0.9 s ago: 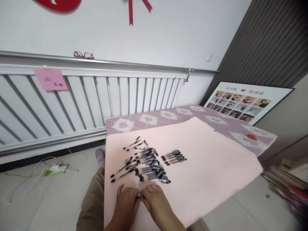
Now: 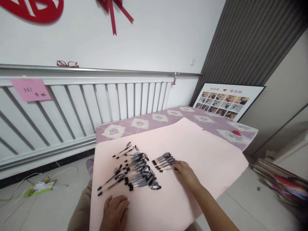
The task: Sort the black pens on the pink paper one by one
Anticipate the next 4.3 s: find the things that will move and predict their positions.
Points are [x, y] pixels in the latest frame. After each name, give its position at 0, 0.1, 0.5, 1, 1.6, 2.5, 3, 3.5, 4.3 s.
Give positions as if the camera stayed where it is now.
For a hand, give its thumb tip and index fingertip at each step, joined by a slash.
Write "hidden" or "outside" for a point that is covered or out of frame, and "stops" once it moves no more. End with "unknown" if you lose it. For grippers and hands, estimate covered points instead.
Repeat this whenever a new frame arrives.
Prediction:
right hand: [177, 170]/[172, 168] [175, 168]/[171, 167] [176, 167]/[174, 161] [177, 166]/[175, 159] [179, 165]/[176, 160] [159, 191]/[157, 191] [160, 188]/[158, 190] [160, 188]/[158, 190] [155, 181]/[154, 181]

